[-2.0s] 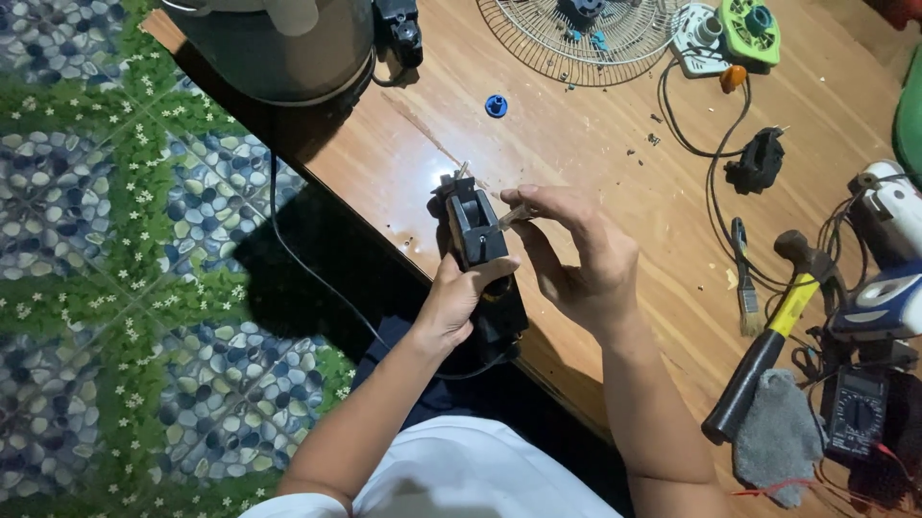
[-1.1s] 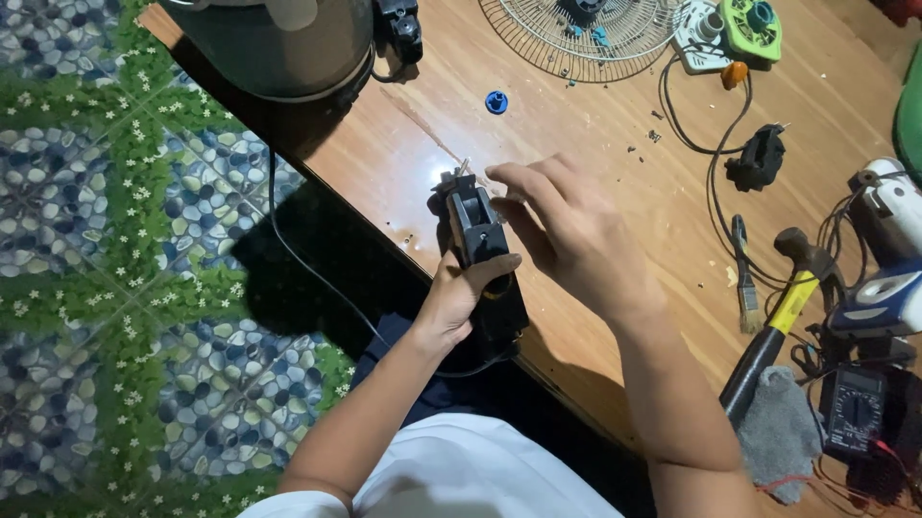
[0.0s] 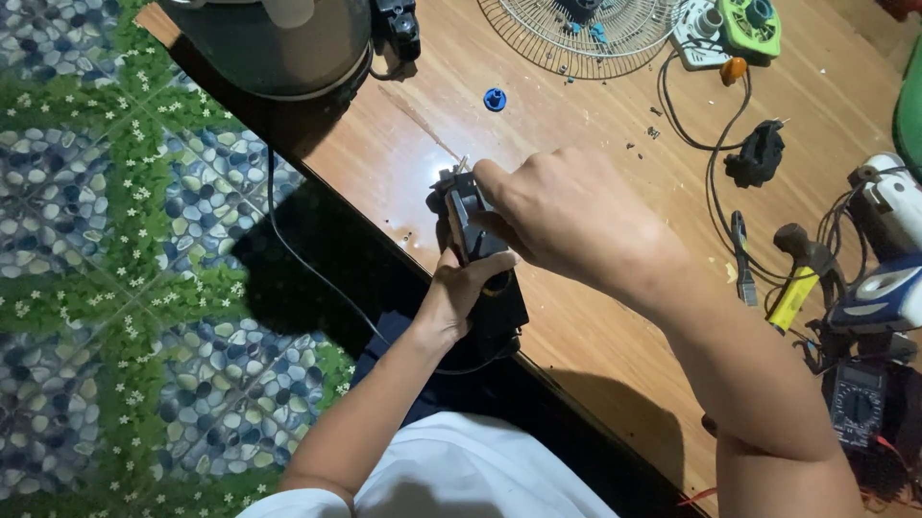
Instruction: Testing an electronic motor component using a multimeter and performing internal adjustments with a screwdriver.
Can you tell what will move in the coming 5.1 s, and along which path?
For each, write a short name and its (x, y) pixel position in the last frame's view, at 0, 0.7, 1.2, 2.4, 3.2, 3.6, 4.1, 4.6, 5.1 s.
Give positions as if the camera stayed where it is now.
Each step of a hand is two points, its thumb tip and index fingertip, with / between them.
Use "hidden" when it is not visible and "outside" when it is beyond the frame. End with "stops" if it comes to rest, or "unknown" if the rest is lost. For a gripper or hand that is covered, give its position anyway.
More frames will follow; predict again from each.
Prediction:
black plastic appliance housing with wiring: (481, 263) (480, 264) (481, 265) (482, 264) (483, 263) (482, 264) (483, 260) (481, 263) (469, 249)
small clear-handled screwdriver: (486, 216) hidden hidden hidden hidden hidden hidden (491, 227) (554, 248)
left hand: (519, 250)/(496, 228) (521, 256)/(498, 233) (511, 258)/(496, 236) (513, 257)/(496, 229) (520, 252)/(500, 224) (519, 262)/(499, 237) (521, 256)/(498, 232) (530, 251)/(506, 223) (510, 257)/(475, 225)
right hand: (494, 216)/(501, 196) (485, 226)/(486, 217) (479, 220)/(481, 209) (509, 237)/(512, 225) (501, 227)/(505, 212) (488, 242)/(496, 221) (497, 227)/(491, 214) (507, 238)/(504, 225) (562, 264)/(566, 245)

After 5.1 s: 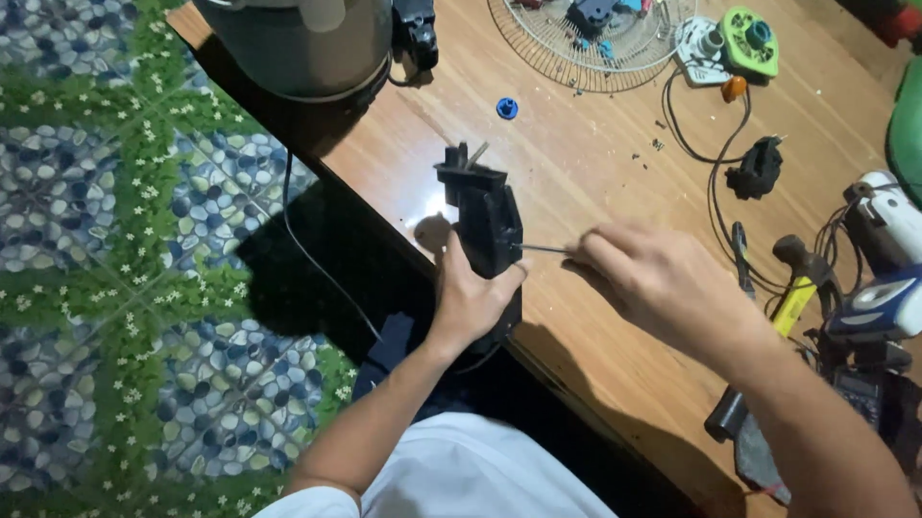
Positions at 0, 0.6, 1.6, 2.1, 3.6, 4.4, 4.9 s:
black plastic appliance housing with wiring: (486, 252) (509, 271) (516, 279) (528, 317) (529, 318) (535, 312) (540, 290)
black forked cover with yellow ring: (510, 263) (534, 278) (536, 296) (532, 318) (536, 320) (552, 315) (556, 299)
small clear-handled screwdriver: (568, 252) (569, 309) (577, 309) (612, 299) (573, 292) (601, 292) (621, 290)
left hand: (524, 260)/(491, 230) (528, 296)/(504, 257) (540, 309)/(513, 269) (561, 319)/(543, 299) (565, 314)/(557, 292) (577, 309)/(554, 290) (586, 297)/(547, 279)
right hand: (575, 267)/(579, 250) (575, 318)/(574, 317) (575, 313)/(580, 313) (592, 303)/(601, 298) (579, 310)/(591, 301) (609, 316)/(610, 298) (619, 297)/(620, 298)

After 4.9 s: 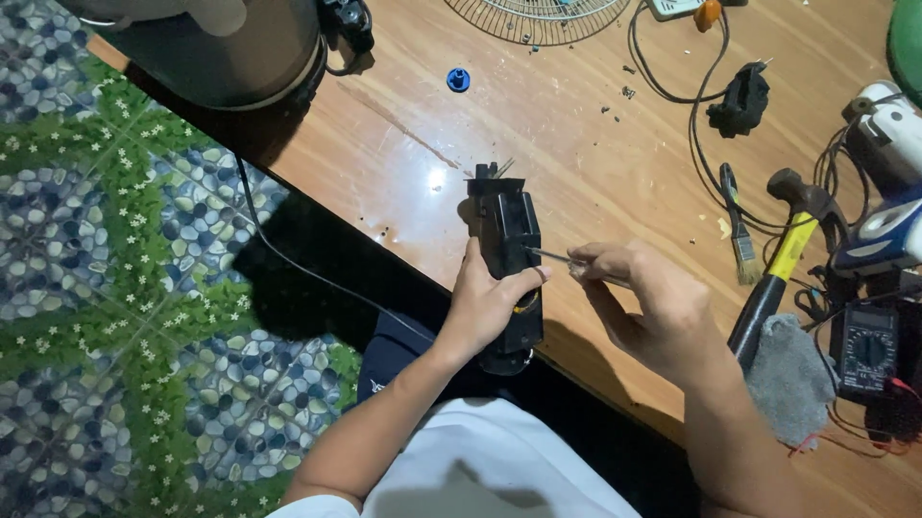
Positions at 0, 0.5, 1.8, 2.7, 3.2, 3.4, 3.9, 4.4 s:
black forked cover with yellow ring: (521, 278) (521, 278) (605, 241) (603, 240) (605, 234) (607, 236) (603, 237) (632, 243)
small clear-handled screwdriver: (579, 263) (623, 259) hidden hidden hidden hidden hidden hidden
left hand: (551, 272)/(511, 257) (550, 268)/(515, 250) (450, 229)/(487, 233) (449, 230)/(486, 235) (451, 233)/(471, 226) stops
right hand: (580, 271)/(578, 274) (620, 248)/(647, 234) (628, 247)/(604, 259) (613, 222)/(614, 211) (616, 209)/(616, 201) (618, 211)/(617, 205) (623, 207)/(623, 209) (635, 215)/(630, 211)

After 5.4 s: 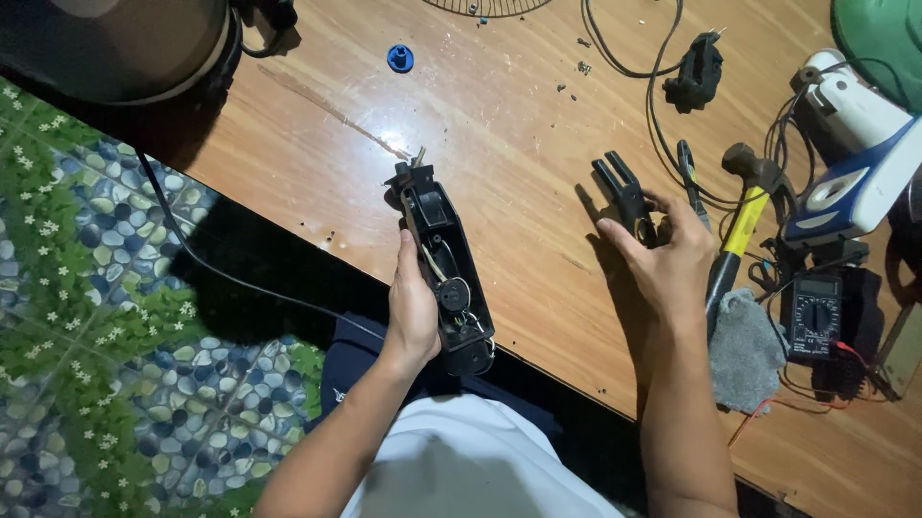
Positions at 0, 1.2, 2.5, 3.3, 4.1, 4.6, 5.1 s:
black plastic appliance housing with wiring: (447, 269) (445, 272) (445, 273) (467, 271) (459, 275) stops
black forked cover with yellow ring: (632, 213) (634, 243) (659, 228) (526, 303) (487, 297) stops
small clear-handled screwdriver: hidden hidden (674, 221) (579, 307) (495, 394) (466, 397) (463, 394)
left hand: (398, 236)/(432, 229) (399, 233)/(436, 231) (400, 239)/(437, 239) (428, 233)/(456, 239) (419, 249)/(413, 225) (419, 247)/(423, 226) (422, 242)/(431, 216)
right hand: (605, 221)/(645, 187) (674, 222)/(688, 188) (655, 233)/(671, 219) (553, 296)/(542, 279) (465, 317)/(503, 283) (463, 308)/(495, 276) (469, 304)/(499, 274)

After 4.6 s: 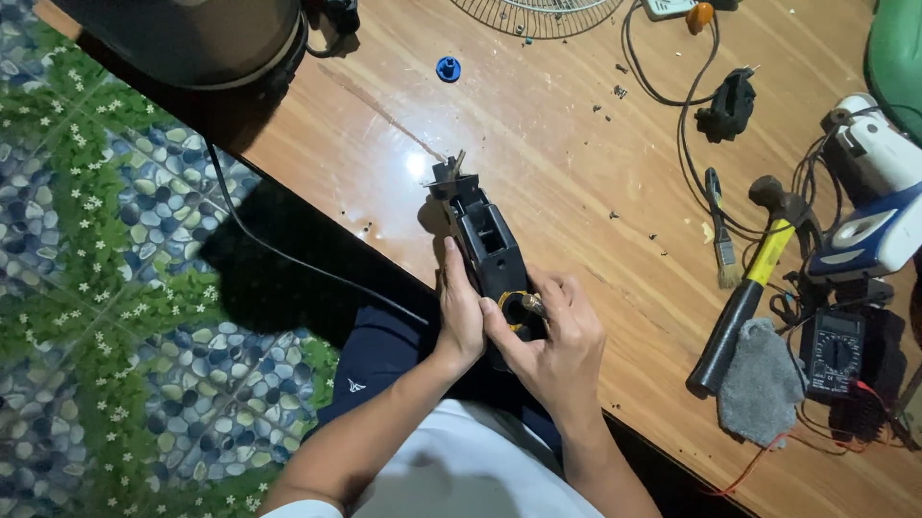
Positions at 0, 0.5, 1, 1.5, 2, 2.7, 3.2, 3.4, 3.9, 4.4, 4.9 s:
black plastic appliance housing with wiring: (483, 270) (486, 269) (484, 270) (483, 271) (484, 286) (479, 283) (475, 281) (482, 286) stops
black forked cover with yellow ring: (506, 288) (512, 286) (504, 277) (504, 275) (500, 289) (488, 286) (481, 280) (489, 284) (487, 284) (494, 290) (492, 294)
small clear-handled screwdriver: (533, 304) (533, 299) (515, 297) (503, 299) (531, 296) (633, 235) (663, 269) stops
small dark screw: (653, 236) (653, 236) (653, 236) (653, 236) (653, 236) (653, 236) (653, 236) (653, 236) (655, 225) (563, 242) (492, 261)
left hand: (450, 239)/(454, 222) (455, 233)/(463, 212) (453, 240)/(473, 225) (456, 215)/(466, 201) (521, 267)/(510, 257) (521, 270)/(494, 262) (507, 262)/(486, 257) (518, 269)/(497, 263) (515, 268)/(490, 261) (524, 279)/(500, 267) (517, 278)/(503, 256)
right hand: (489, 298)/(522, 270) (495, 295)/(526, 269) (486, 286)/(520, 260) (481, 286)/(524, 268) (482, 315)/(503, 265) (591, 265)/(602, 241) (666, 259)/(678, 243) (653, 240)/(660, 225) (651, 231)/(653, 224) (558, 258)/(544, 253) (499, 263)/(486, 261)

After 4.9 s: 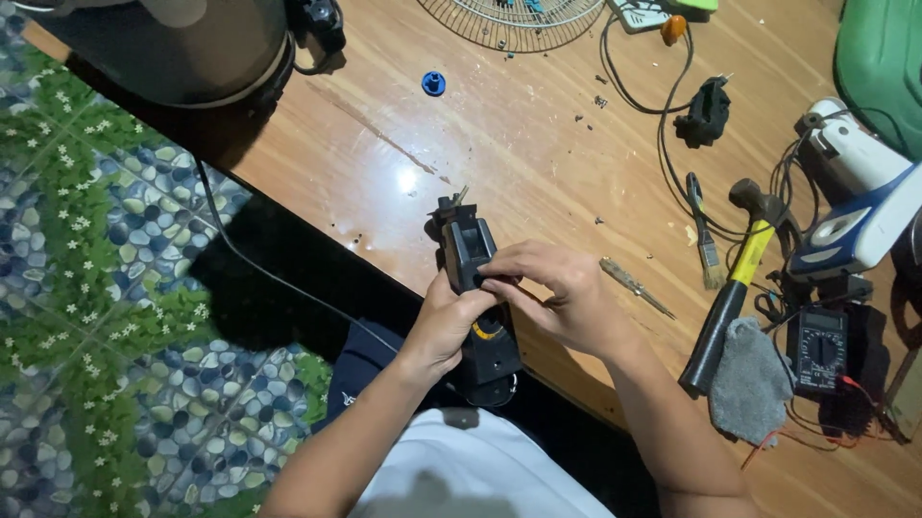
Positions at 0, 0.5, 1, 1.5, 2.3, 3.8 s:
small clear-handled screwdriver: (634, 286) (634, 286) (634, 286) (634, 286) (626, 245) hidden
left hand: (508, 289)/(494, 268) (511, 290)/(502, 266) (510, 292)/(501, 264) (504, 299)/(491, 282) (507, 313)/(493, 296) (503, 304)/(493, 287)
right hand: (489, 275)/(477, 273) (471, 271)/(473, 267) (481, 275)/(475, 262) (570, 255)/(575, 228) (632, 260)/(635, 241) (515, 283)/(506, 257)

